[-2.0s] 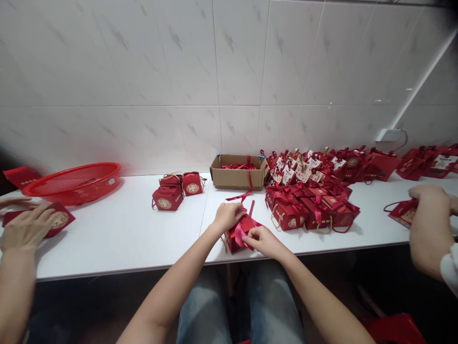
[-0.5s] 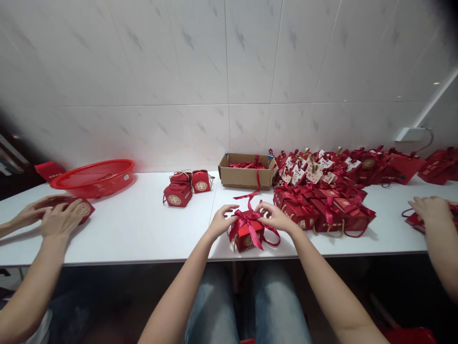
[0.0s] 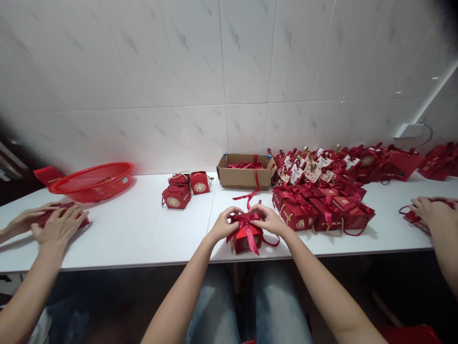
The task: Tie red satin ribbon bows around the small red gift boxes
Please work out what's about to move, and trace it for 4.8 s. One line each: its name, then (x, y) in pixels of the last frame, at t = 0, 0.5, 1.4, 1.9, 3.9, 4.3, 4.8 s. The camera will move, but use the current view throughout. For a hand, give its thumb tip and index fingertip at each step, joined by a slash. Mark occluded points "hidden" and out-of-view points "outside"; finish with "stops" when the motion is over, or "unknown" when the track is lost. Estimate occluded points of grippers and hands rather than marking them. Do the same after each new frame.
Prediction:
red gift box with tied bow: (246, 234) (246, 235) (245, 236) (246, 238) (295, 214) stops
red gift box without handles: hidden hidden hidden hidden (180, 209) (179, 210) (233, 213)
red satin ribbon: (271, 242) (271, 242) (271, 242) (271, 242) (271, 242) (271, 242) (257, 226)
left hand: (236, 223)/(243, 215) (242, 218)/(243, 215) (242, 212)/(236, 208) (241, 213)/(234, 207) (215, 234)/(207, 222) (185, 216)/(164, 206) (233, 227)/(220, 204)
right hand: (252, 222)/(249, 215) (252, 224)/(251, 217) (241, 221)/(244, 223) (244, 222)/(248, 227) (263, 230)/(264, 213) (247, 239)/(245, 229) (262, 232)/(260, 228)

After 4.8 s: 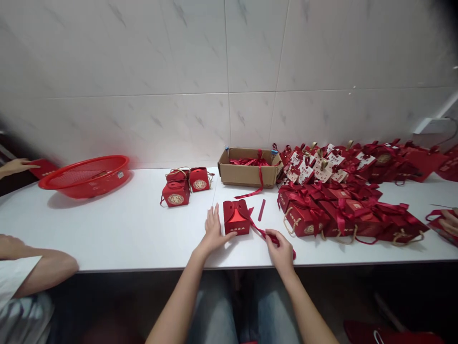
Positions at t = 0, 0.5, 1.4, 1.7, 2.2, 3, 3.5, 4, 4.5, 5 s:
red gift box without handles: (236, 217) (237, 220) (237, 220) (237, 220) (237, 220) (237, 220) (237, 220) (237, 214) (230, 215) (223, 223)
red satin ribbon: (262, 232) (264, 289) (255, 339) outside outside (249, 305) (272, 289) (330, 294) (301, 301) (299, 302)
left hand: (236, 233)/(221, 206) (246, 298)/(241, 320) (251, 331)/outside (209, 341)/outside (169, 322)/(163, 341) (170, 331)/outside (176, 282)/(173, 300) (252, 224)/(225, 211) (218, 215)/(207, 203) (208, 220)/(214, 216)
right hand: (268, 238)/(265, 233) (283, 271)/(277, 261) (263, 331)/(251, 301) outside/(251, 336) outside (346, 266)/(343, 269) (385, 272)/(401, 260) (390, 291)/(384, 279) (352, 287)/(345, 278) (323, 286)/(316, 280)

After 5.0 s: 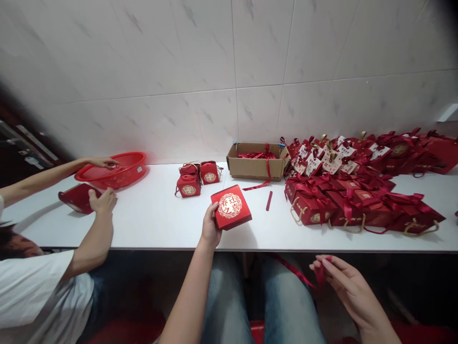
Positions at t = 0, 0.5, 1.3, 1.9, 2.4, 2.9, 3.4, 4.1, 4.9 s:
red gift box without handles: (231, 207) (239, 215) stops
red satin ribbon: (301, 275) (300, 276) (266, 282) (285, 243) (281, 244) (281, 243) (281, 243) (270, 236) (286, 277)
red gift box with cord handles: (188, 186) (188, 186) (188, 186) (219, 186) (233, 183) stops
red gift box with cord handles: (189, 171) (189, 171) (189, 171) (189, 171) (190, 168) (194, 174) (215, 174) (215, 178) (212, 175)
left hand: (218, 204)/(223, 201) (246, 227)/(218, 200) (248, 237)/(244, 240) (224, 185)/(209, 176) (202, 167)/(196, 164) (193, 178)/(189, 174) (215, 178)/(209, 165) (251, 219)/(251, 222) (225, 184)/(210, 173)
right hand: (323, 263)/(318, 259) (320, 261)/(315, 256) (269, 263)/(273, 266) (281, 227)/(284, 232) (277, 227)/(280, 231) (277, 228)/(278, 231) (277, 226)/(278, 229) (264, 226)/(262, 214) (275, 240)/(276, 236)

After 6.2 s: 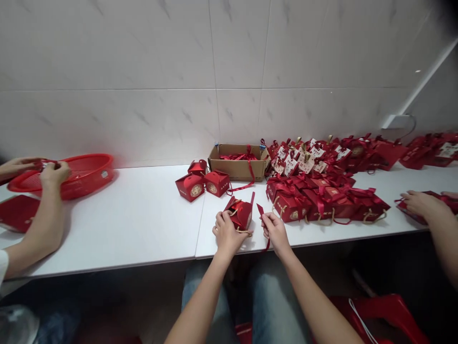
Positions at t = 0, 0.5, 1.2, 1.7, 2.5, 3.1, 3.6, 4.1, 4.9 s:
red satin ribbon: (267, 239) (261, 237) (256, 238) (254, 237) (245, 241) (241, 223) (227, 211) (224, 211) (221, 215)
red gift box with cord handles: (238, 215) (237, 223) (231, 220) (232, 228) (228, 228) (227, 228) (228, 230) stops
left hand: (249, 230)/(232, 214) (242, 214)/(247, 203) (228, 217)/(227, 203) (230, 220)/(230, 214) (227, 205)/(229, 208) (223, 217)/(221, 215) (209, 215)/(207, 214) (209, 216)/(209, 213) (209, 216)/(209, 209)
right hand: (262, 214)/(263, 221) (259, 217)/(258, 224) (246, 206)/(252, 216) (247, 214)/(251, 219) (241, 211)/(241, 214) (249, 175)/(247, 182) (226, 207)/(226, 212) (227, 209)/(229, 215) (222, 215)/(224, 220)

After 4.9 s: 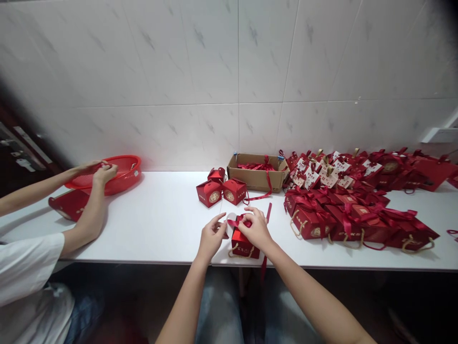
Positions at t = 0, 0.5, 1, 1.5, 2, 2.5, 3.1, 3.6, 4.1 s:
red satin ribbon: (239, 223) (239, 221) (242, 219) (248, 223) stops
left hand: (228, 222)/(228, 215) (235, 218)/(234, 222) (238, 217)/(234, 222) (206, 195)/(203, 199) (187, 196)/(186, 196) (184, 184)/(184, 184) (219, 174)/(215, 169) (240, 169)/(230, 162) (242, 167)/(231, 162)
right hand: (240, 222)/(242, 227) (241, 221)/(242, 225) (242, 221)/(242, 226) (265, 230)/(266, 225) (271, 234)/(272, 241) (296, 221)/(291, 212) (272, 192)/(269, 193) (264, 172)/(260, 176) (261, 166)/(255, 169)

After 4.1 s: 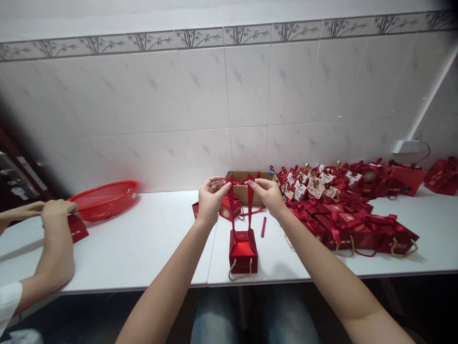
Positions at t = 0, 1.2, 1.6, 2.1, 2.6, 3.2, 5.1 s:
red satin ribbon: (241, 235) (244, 224) (240, 215) (242, 206) (244, 238) (245, 240) (244, 243)
left hand: (232, 183)/(224, 180) (239, 203)/(241, 208) (239, 209)/(237, 204) (225, 203)/(225, 199) (188, 235)/(185, 231) (189, 245)/(186, 240) (194, 257)/(191, 250)
right hand: (249, 181)/(245, 184) (245, 202)/(241, 207) (246, 205)/(240, 206) (257, 198)/(253, 199) (297, 234)/(301, 243) (305, 237)/(305, 246) unknown

